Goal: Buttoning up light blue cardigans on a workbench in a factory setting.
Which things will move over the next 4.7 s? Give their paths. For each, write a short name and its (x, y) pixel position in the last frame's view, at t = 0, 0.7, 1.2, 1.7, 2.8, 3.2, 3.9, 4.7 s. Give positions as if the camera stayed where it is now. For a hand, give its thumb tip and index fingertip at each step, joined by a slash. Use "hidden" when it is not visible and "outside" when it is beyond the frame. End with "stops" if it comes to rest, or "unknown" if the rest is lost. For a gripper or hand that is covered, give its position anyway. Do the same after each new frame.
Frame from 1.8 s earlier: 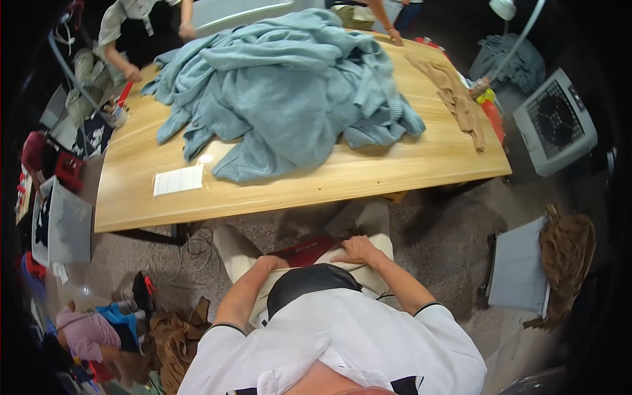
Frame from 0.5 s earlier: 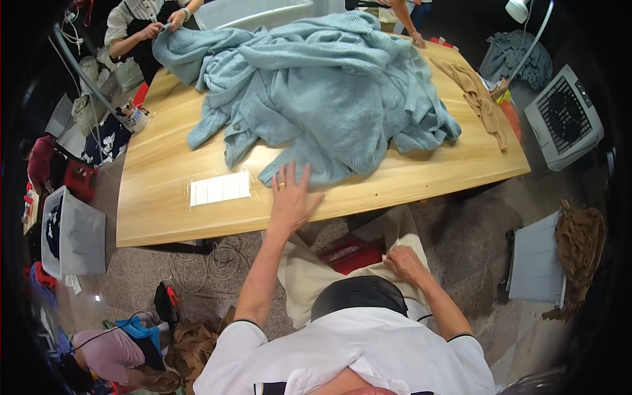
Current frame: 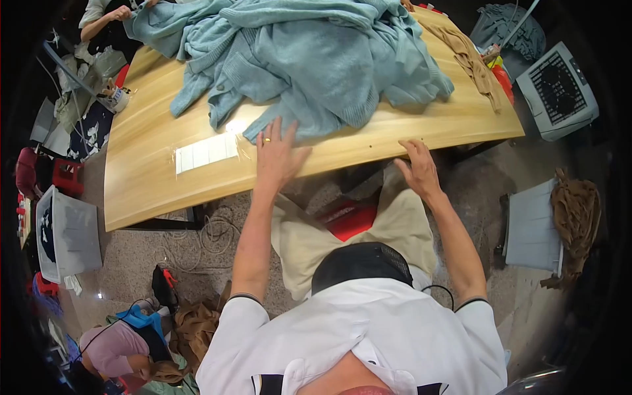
red plastic stool: (349, 220) (340, 223) (350, 227) (316, 221) stops
left hand: (308, 149)/(294, 122) (302, 162)/(283, 129) (302, 162)/(285, 130) (297, 146)/(286, 123) (301, 145)/(286, 122) (304, 149)/(286, 125) (294, 156)/(278, 129) (298, 162)/(277, 133)
right hand: (399, 162)/(403, 145) (347, 242)/(352, 228) (358, 251)/(368, 238) (365, 218)/(367, 201) (356, 150)/(357, 129) (355, 151)/(356, 126) (349, 158)/(354, 132) (360, 138)/(358, 124)

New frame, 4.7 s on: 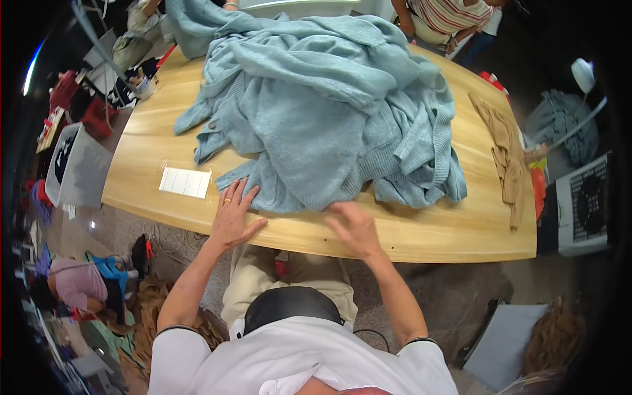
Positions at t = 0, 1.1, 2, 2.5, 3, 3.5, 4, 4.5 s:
light blue knit cardigan: (306, 146) (303, 150) (273, 178) (257, 188) (249, 207) (280, 184) (284, 185) (287, 176)
left hand: (265, 221)/(255, 187) (292, 220)/(287, 195) (182, 214)/(186, 203) (250, 257)/(246, 236) (226, 306)/(230, 294) (256, 245)/(255, 235) (252, 150)/(227, 131) (231, 154)/(217, 153)
right hand: (328, 223)/(333, 208) (279, 226)/(268, 200) (327, 218)/(334, 203) (248, 280)/(236, 266) (300, 200)/(309, 170) (338, 242)/(333, 233) (321, 168)/(346, 135) (419, 155)/(417, 146)

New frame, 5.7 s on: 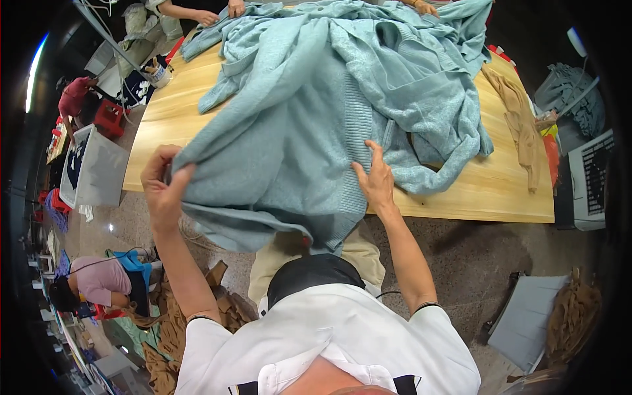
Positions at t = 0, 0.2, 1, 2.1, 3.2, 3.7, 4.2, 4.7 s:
light blue knit cardigan: (291, 148) (286, 149) (317, 174) (325, 178) (317, 150) (321, 154) (319, 156) (318, 151)
left hand: (190, 166)/(187, 159) (169, 181)/(167, 176) (251, 235)/(245, 236) (256, 203)/(254, 203) (239, 161)/(229, 165) (279, 112)/(263, 100) (277, 178)/(268, 163) (244, 174)/(243, 160)
right hand: (357, 163)/(369, 144) (395, 169)/(393, 164) (420, 198)/(427, 189) (448, 203)/(436, 195) (405, 147)/(407, 152) (392, 159)/(405, 161) (396, 159)/(404, 158) (379, 165)/(392, 148)

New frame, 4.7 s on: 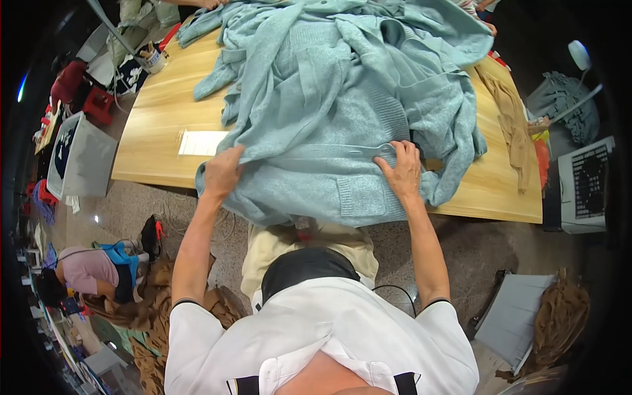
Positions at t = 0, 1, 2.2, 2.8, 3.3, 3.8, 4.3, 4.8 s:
light blue knit cardigan: (316, 143) (292, 141) (286, 146) (288, 144) (278, 147) (286, 151) stops
left hand: (242, 163)/(242, 149) (236, 151)/(225, 127) (338, 177)/(343, 143) (321, 155)/(330, 147) (312, 154)/(317, 150) (324, 145)/(317, 147) (321, 144)/(318, 140) (322, 144)/(319, 140)
right hand: (379, 161)/(392, 144) (409, 163)/(416, 153) (391, 156)/(398, 140) (502, 134)/(513, 133) (499, 127)/(514, 130) (486, 147)/(499, 144) stops

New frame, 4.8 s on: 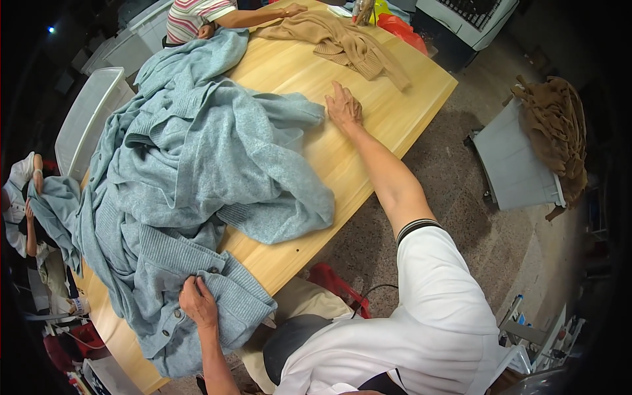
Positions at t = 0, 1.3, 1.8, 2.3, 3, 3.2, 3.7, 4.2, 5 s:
left hand: (198, 280)/(194, 278) (203, 278)/(199, 277) (206, 272)/(201, 274) (208, 264)/(203, 268) (205, 265)/(201, 269) (203, 267)/(199, 269) (199, 268)/(196, 269) (202, 270)/(199, 269) (220, 306)/(216, 301)
right hand: (326, 98)/(334, 82) (328, 95)/(335, 81) (330, 105)/(334, 94) (336, 141)/(341, 128) (335, 140)/(340, 127) (332, 142)/(338, 129) (327, 147)/(334, 132) (330, 148)/(334, 135) (222, 238)/(224, 225)

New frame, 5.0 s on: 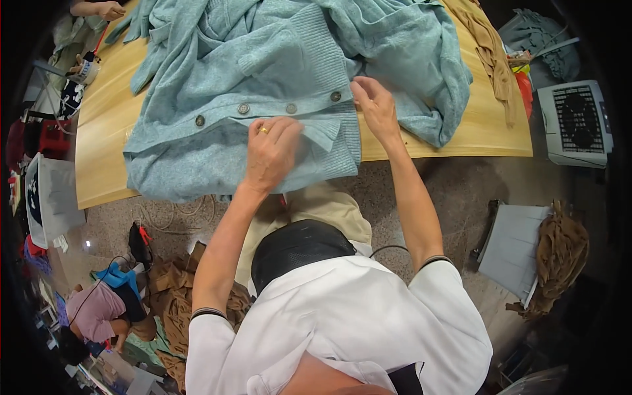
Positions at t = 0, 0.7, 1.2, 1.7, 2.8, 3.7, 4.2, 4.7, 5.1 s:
light blue knit cardigan: (247, 109) (251, 112) (265, 111) (267, 109) (271, 91) (265, 100) (258, 120) (259, 113) (244, 114)
left hand: (293, 136)/(300, 127) (297, 148)/(299, 136) (290, 146)/(289, 133) (286, 147)/(284, 133) (321, 114)/(310, 96) (272, 116)/(277, 100) (275, 123)/(292, 112) (298, 147)/(297, 125) (288, 136)/(292, 125)
right hand: (352, 84)/(355, 78) (343, 98)/(332, 100) (353, 92)/(336, 89) (359, 89)/(336, 85) (341, 91)/(323, 84) (357, 87)/(336, 83) (367, 95)/(352, 90) (340, 145)/(342, 130) (321, 144)/(320, 132)

